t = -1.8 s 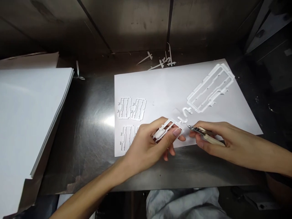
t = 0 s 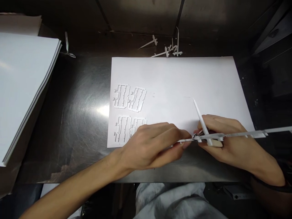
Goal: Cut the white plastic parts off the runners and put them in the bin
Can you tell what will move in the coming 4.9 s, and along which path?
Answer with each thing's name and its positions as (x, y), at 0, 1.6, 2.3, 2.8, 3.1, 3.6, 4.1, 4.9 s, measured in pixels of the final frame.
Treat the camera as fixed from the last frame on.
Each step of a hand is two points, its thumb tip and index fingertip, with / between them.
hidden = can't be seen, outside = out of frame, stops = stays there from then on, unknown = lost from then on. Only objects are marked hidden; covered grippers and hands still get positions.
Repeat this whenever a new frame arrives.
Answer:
cream-handled cutters: (206, 139) (211, 135) (218, 117) (198, 97) (194, 98) (194, 102) (204, 99) (233, 91)
white plastic frame part: (180, 141) (175, 132) (177, 126) (176, 133) (177, 136) (103, 84) (119, 78) (123, 78)
white plastic frame part: (260, 133) (254, 120) (182, 97) (186, 99) (186, 99) (184, 104) (191, 101) (191, 98)
white plastic runner with spike: (208, 136) (205, 127) (182, 116) (184, 117) (184, 118) (198, 123) (199, 122) (208, 56)
left hand: (188, 146)/(189, 143) (188, 140)/(188, 141) (185, 136)/(192, 132) (184, 143)/(183, 140) (188, 146)/(176, 144) (114, 73)/(101, 67) (125, 67)/(123, 69) (189, 98)/(182, 91)
right hand: (196, 135)/(205, 140) (203, 133)/(205, 134) (201, 117)/(214, 126) (190, 102)/(197, 92) (187, 102)/(192, 95) (192, 108)/(190, 103) (193, 105)/(194, 106) (218, 92)/(206, 105)

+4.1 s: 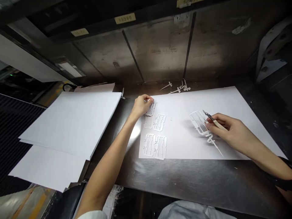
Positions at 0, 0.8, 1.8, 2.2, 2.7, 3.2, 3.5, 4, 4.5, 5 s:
cream-handled cutters: (214, 120) (229, 114) (221, 133) (221, 138) (221, 142) (222, 147) (223, 149) (223, 148) (220, 132) (204, 121)
white plastic frame part: (200, 122) (193, 120) (186, 128) (190, 129) (191, 130) (190, 131) (190, 132) (187, 130) (189, 131) (190, 131)
white plastic runner with spike: (211, 139) (199, 99) (195, 115) (204, 121) (207, 125) (210, 130) (211, 134) (210, 133) (201, 125) (203, 105)
left hand: (153, 101)/(152, 102) (194, 120)/(191, 116) (199, 131)/(196, 133) (200, 134)/(200, 138) (200, 138)/(199, 144) (202, 142)/(202, 144) (201, 142)/(203, 143) (200, 139)/(201, 141) (198, 137)/(199, 139) (194, 131)/(194, 138)
right hand: (205, 125)/(208, 126) (216, 115)/(210, 124) (209, 135)/(212, 138) (211, 142)/(219, 148) (210, 146)/(219, 154) unknown

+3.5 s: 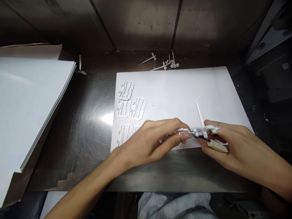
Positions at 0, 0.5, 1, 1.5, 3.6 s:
cream-handled cutters: (208, 141) (209, 140) (210, 122) (191, 109) (183, 136)
white plastic frame part: (126, 91) (126, 91) (126, 91) (126, 91) (114, 94)
white plastic frame part: (178, 132) (176, 129) (175, 127) (175, 126) hidden
white plastic runner with spike: (204, 130) (203, 128) (189, 116) (192, 87) hidden
left hand: (188, 139)/(190, 140) (188, 136)/(187, 137) (185, 132)/(185, 134) (181, 125)/(179, 132) outside
right hand: (201, 143)/(210, 145) (204, 139)/(214, 146) (198, 125)/(218, 135) (188, 113)/(184, 96) (107, 87)/(114, 88)

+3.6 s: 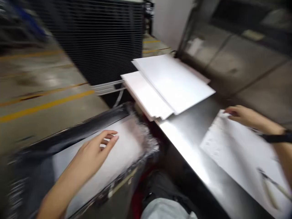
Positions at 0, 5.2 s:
left hand: (123, 138)/(122, 138) (79, 159)/(75, 156)

